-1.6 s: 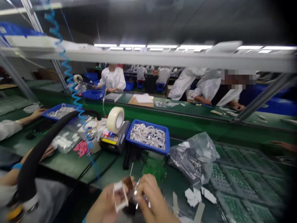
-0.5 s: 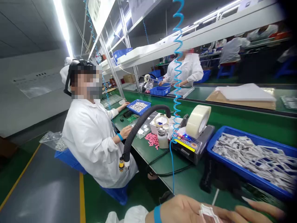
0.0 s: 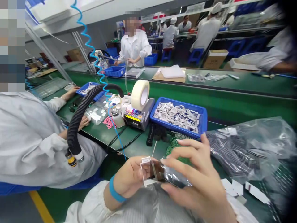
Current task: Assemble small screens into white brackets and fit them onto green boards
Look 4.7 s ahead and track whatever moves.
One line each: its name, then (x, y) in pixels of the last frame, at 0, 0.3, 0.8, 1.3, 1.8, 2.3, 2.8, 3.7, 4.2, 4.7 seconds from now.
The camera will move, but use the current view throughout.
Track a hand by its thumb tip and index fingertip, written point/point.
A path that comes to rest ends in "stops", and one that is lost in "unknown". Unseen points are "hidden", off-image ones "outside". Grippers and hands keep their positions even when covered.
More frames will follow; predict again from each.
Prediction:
white plastic bracket: (148, 172) (151, 176) (156, 166) (165, 174) (159, 178) (152, 177) (152, 183) hidden hidden hidden
small dark screen: (158, 171) (152, 178) (157, 166) (165, 174) (159, 179) (152, 177) (152, 183) hidden hidden hidden
white backlight plate: hidden hidden hidden hidden (165, 163) (157, 164) (159, 168) (155, 164) hidden hidden
white backlight plate: hidden hidden hidden hidden hidden hidden (170, 166) hidden hidden (182, 162)
left hand: (143, 172)/(158, 165) (146, 175)/(162, 179) (153, 162)/(159, 157) (160, 169)/(168, 166) (155, 179)/(166, 175) (148, 182)/(158, 173) (147, 188)/(158, 179) unknown
right hand: (163, 181)/(162, 164) (155, 185)/(154, 168) (170, 189)/(173, 154) (224, 176)/(214, 173) (165, 162)/(164, 150) (158, 159)/(152, 154) (159, 160)/(157, 164) (158, 167)/(156, 167) unknown

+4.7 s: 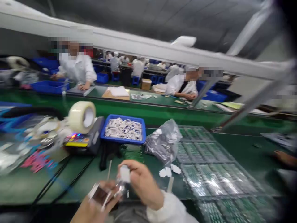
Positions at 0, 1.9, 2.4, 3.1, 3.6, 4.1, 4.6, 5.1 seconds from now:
white plastic bracket: hidden outside outside (42, 217) (59, 215) (57, 218) (61, 213) (62, 221)
white backlight plate: hidden outside outside (42, 216) (59, 215) (57, 218) (62, 212) hidden
white backlight plate: (124, 173) hidden hidden hidden (90, 196) (87, 201) hidden hidden
pink connector strip: hidden hidden hidden (57, 188) (67, 218) outside (72, 209) (64, 220)

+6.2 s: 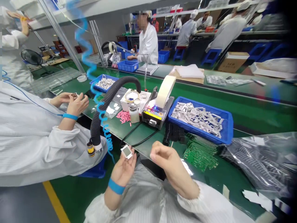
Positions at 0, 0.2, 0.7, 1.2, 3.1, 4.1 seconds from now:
white plastic bracket: (127, 152) (153, 153) (163, 157) (160, 154) (172, 161) hidden
small dark screen: (127, 152) (153, 154) (163, 158) (161, 155) hidden hidden
green circuit board: hidden hidden hidden hidden (199, 157) (178, 165)
piece of clear tape: (151, 155) (152, 165) (170, 157) hidden hidden hidden
left hand: (124, 155)/(125, 147) (151, 155)/(152, 147) (163, 158)/(161, 149) (156, 155)/(158, 148) (175, 170)/(171, 155) (188, 179)/(183, 162)
right hand: (148, 154)/(151, 157) (154, 165)/(154, 170) (170, 154)/(172, 160) (159, 163)/(157, 148) (210, 179)/(204, 169) (189, 183)/(184, 168)

